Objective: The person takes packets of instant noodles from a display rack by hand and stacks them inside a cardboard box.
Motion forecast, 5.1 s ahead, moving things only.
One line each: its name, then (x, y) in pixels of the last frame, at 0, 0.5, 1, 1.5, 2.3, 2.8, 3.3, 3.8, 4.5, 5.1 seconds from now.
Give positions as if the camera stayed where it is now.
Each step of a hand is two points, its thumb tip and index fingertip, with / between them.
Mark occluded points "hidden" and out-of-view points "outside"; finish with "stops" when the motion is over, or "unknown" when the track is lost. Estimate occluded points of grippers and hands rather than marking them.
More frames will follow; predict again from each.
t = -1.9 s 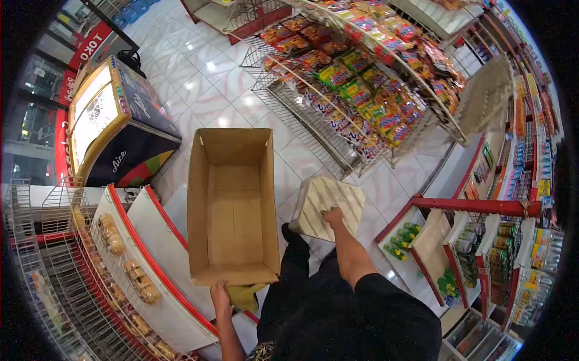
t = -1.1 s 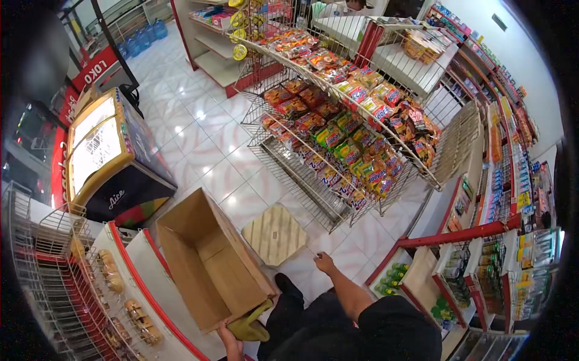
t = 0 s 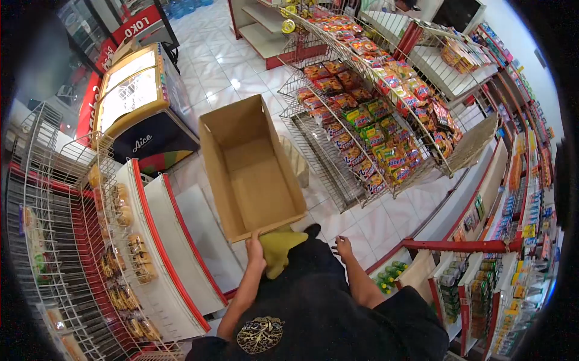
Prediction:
open cardboard box: (252, 170) (271, 151) (272, 151) (262, 132) (262, 118) (260, 120) stops
olive green cloth with black trim: (280, 249) (306, 217) (300, 213) (287, 188) (274, 200) (262, 199) (277, 171) (334, 153) (435, 149) (418, 148)
left hand: (257, 227)/(260, 228) (289, 198)/(293, 200) (284, 196)/(291, 196) (272, 169)/(277, 169) (269, 180)/(270, 179) (256, 185)/(257, 184) (269, 155)/(269, 153) (335, 146)/(337, 142) (426, 130)/(430, 115) (430, 128)/(431, 117)
right hand: (336, 236)/(338, 236) (358, 243)/(359, 243) (371, 216)/(369, 218) (375, 224)/(373, 227) (327, 178)/(325, 184) (296, 151)/(297, 164) (291, 152)/(289, 158) (356, 145)/(360, 142) (454, 157)/(467, 146) (438, 166)/(447, 153)

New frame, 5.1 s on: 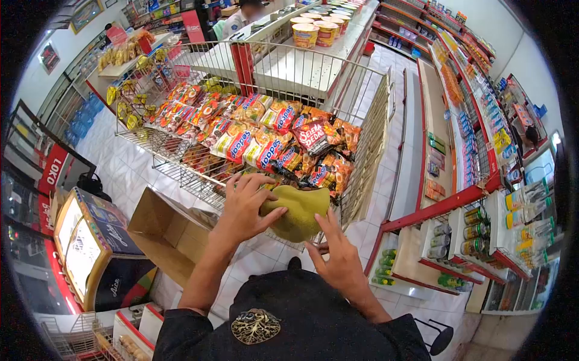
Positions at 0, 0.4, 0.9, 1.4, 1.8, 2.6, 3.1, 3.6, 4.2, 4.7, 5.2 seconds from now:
dark red noodle packet: (317, 136) (317, 136) (317, 134) (321, 141) (246, 225) (213, 246) (200, 231) (194, 232) stops
orange and black noodle packet bunch: (294, 162) (294, 162) (294, 162) (294, 162) (294, 162) (294, 162) (294, 162) (294, 162) (294, 162) (294, 162) (306, 157)
left hand: (279, 208)/(274, 193) (312, 165)/(307, 152) (307, 149)/(310, 135) (301, 128)/(302, 124) (208, 227)/(211, 222) (180, 283)/(170, 276) (180, 284)/(173, 274) (181, 284)/(176, 276) (169, 240)/(169, 243) (195, 193)/(192, 192) (318, 183)/(323, 172)
right hand: (309, 250)/(318, 222) (368, 347)/(352, 349) (340, 329)/(331, 329) (303, 299)/(298, 293) (281, 235)/(245, 241) (206, 245)/(212, 244) (197, 235)/(202, 237) (186, 252)/(190, 250) (189, 216)/(193, 209) (332, 220)/(335, 215) (363, 212)/(359, 208)

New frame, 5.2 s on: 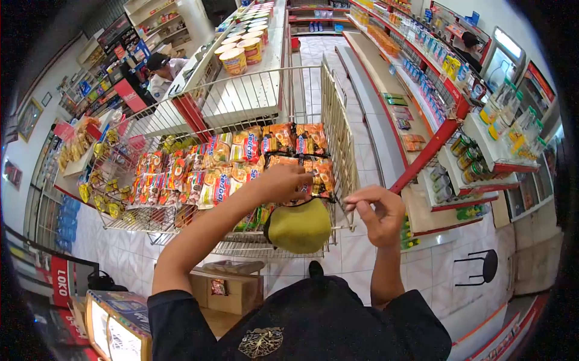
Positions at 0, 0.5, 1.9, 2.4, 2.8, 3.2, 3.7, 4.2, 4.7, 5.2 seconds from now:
dark red noodle packet: (218, 287) (218, 287) (218, 287) (218, 287) (218, 287) (218, 287) (218, 287) (218, 287) (228, 289) (242, 294)
orange and black noodle packet bunch: (285, 173) (295, 170) (209, 191) (183, 318) (196, 328) (220, 298) (240, 311) (233, 313) (215, 317) (215, 317)
left hand: (307, 192)/(307, 180) (290, 169)/(288, 161) (231, 219)/(198, 187) (218, 326)/(199, 315) (225, 336)/(211, 328) (213, 331)/(202, 328) (219, 333)/(210, 328) (215, 331)/(205, 326) stops
right hand: (359, 200)/(354, 198) (383, 181)/(373, 187) (312, 263)/(285, 242) (207, 303)/(211, 301) (216, 308)/(221, 309) (227, 290)/(237, 288) (249, 304)/(249, 297) (246, 307)/(245, 302) (228, 284)/(223, 280) (244, 293)/(239, 288)

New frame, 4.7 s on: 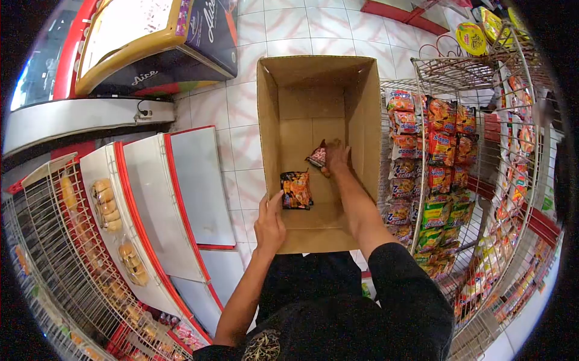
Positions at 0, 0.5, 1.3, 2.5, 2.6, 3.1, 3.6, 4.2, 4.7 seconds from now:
dark red noodle packet: (321, 158) (322, 188) (321, 191) (332, 194) stops
orange and black noodle packet bunch: (296, 190) (296, 190) (296, 190) (298, 196) (298, 195) (297, 198) (302, 201) stops
left hand: (274, 212)/(279, 192) (274, 215)/(281, 192) (276, 214)/(282, 193) (277, 213)/(283, 194) (279, 213)/(284, 193) (281, 214)/(276, 191) (289, 199)/(280, 183) outside (472, 301)/(483, 308)
right hand: (329, 159)/(333, 147) (323, 189)/(327, 176) (324, 188)/(323, 177) (300, 204)/(315, 188) (303, 199)/(312, 185) (302, 205)/(309, 193) (364, 270)/(366, 258) (362, 292)/(364, 286) (344, 296)/(339, 294)

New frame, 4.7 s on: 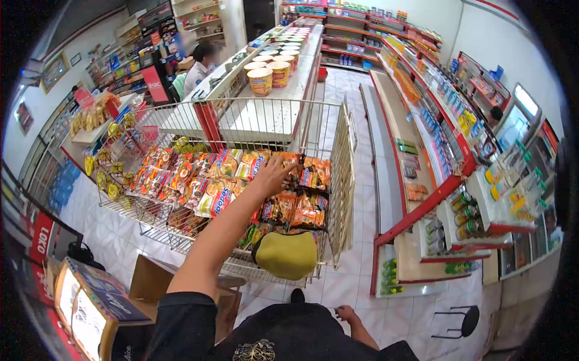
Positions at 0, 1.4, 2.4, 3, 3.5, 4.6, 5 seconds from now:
orange and black noodle packet: (286, 168) (295, 169) (139, 249) (185, 328) (180, 301) (222, 304) (212, 303)
orange and black noodle packet: hidden (294, 173) (114, 264) (174, 336) (166, 353) (170, 342) (176, 319)
left hand: (286, 184)/(295, 162) (320, 170)/(300, 166) (110, 265)/(123, 244) (175, 333)/(173, 327) (164, 355)/(165, 352) (169, 344)/(167, 344) (181, 321)/(179, 322)
right hand: (333, 308)/(334, 311) (339, 298)/(338, 300) (286, 304)/(291, 306) (184, 317)/(193, 315) (178, 296)/(184, 292) (223, 302)/(223, 299) (176, 312)/(184, 314)

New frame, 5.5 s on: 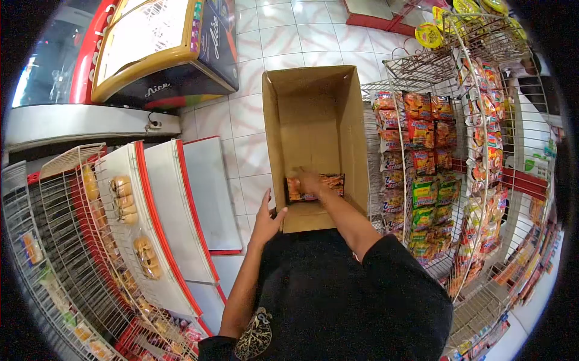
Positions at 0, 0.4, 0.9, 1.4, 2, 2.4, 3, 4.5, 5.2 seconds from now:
orange and black noodle packet: (301, 188) (301, 186) (298, 174) (298, 149) (299, 147) (297, 145) (299, 151) (424, 352) hidden
left hand: (283, 208)/(269, 189) (284, 198)/(283, 190) (280, 183)/(277, 172) (281, 184)/(276, 170) (281, 183)/(278, 173) (281, 183)/(277, 173) (282, 184)/(275, 169) (477, 331)/(479, 320) (449, 292)/(452, 296)
right hand: (297, 190)/(290, 177) (328, 179)/(335, 167) (307, 176)/(311, 163) (306, 151)/(305, 146) (306, 152)/(304, 139) (302, 154)/(298, 138) (313, 153)/(308, 149) (367, 263)/(364, 268) (354, 287)/(346, 286)

